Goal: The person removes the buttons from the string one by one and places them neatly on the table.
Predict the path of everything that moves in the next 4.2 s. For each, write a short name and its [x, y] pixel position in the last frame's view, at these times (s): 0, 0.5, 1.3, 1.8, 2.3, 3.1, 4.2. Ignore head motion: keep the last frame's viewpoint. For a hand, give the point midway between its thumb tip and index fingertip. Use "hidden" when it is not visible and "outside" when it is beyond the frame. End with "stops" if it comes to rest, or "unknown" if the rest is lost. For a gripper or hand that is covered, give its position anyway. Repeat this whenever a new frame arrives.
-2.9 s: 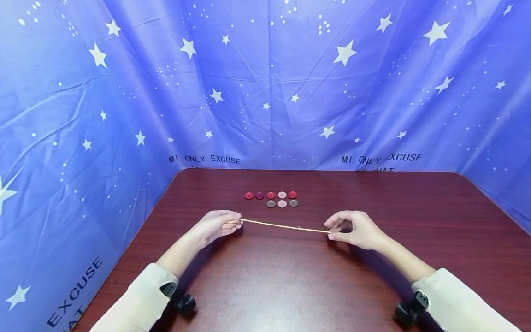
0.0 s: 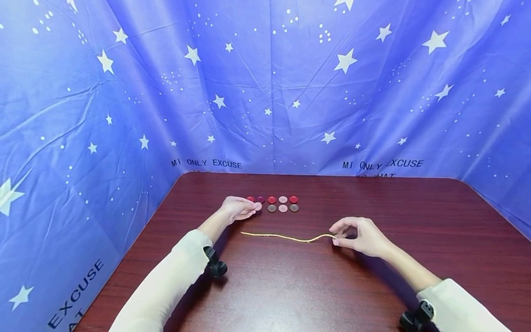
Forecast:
yellow string: [290, 238] [289, 238] [289, 239] [289, 239] [288, 239] [299, 242] [313, 250]
left hand: [261, 206] [262, 208] [262, 208] [259, 210] [276, 220] [323, 234] [328, 240]
right hand: [337, 239] [337, 241] [337, 241] [337, 241] [334, 242] [329, 235] [323, 236]

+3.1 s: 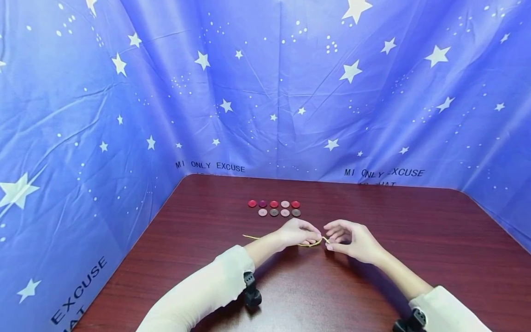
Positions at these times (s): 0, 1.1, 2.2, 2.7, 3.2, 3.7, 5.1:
yellow string: [302, 245] [315, 254] [314, 253] [314, 253] [312, 252] [312, 252] [307, 234]
pink button: hidden hidden [316, 238] [318, 238] [317, 238] [316, 239] [303, 235]
left hand: [326, 238] [330, 244] [322, 237] [324, 238] [323, 237] [323, 238] [310, 234]

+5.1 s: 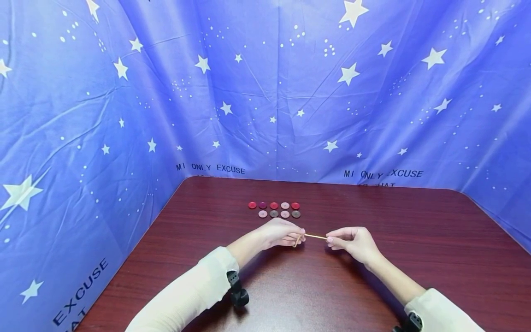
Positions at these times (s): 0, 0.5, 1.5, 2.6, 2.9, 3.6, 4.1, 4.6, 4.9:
yellow string: [307, 235] [305, 234] [302, 233] [297, 233] stops
pink button: [303, 236] [299, 236] [293, 235] [283, 232] [281, 232] [272, 233] [268, 231] [263, 229] [260, 228]
left hand: [310, 235] [307, 234] [299, 234] [289, 233] [286, 234] [278, 234] [274, 231] [268, 229] [266, 229]
right hand: [332, 240] [334, 240] [336, 239] [339, 239] [339, 239] [339, 239] [341, 239] stops

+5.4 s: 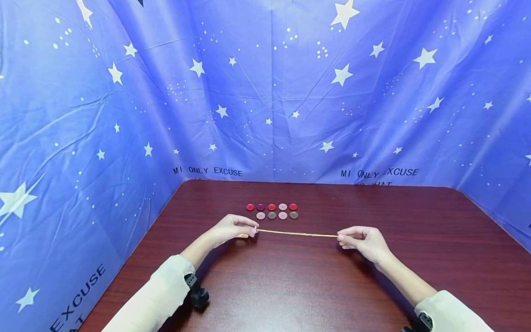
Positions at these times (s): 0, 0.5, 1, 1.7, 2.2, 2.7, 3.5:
pink button: [255, 230] [253, 228] [250, 227] [243, 226] [247, 222] [247, 217] [248, 216]
left hand: [260, 230] [258, 228] [254, 226] [247, 225] [250, 223] [250, 216] [251, 215]

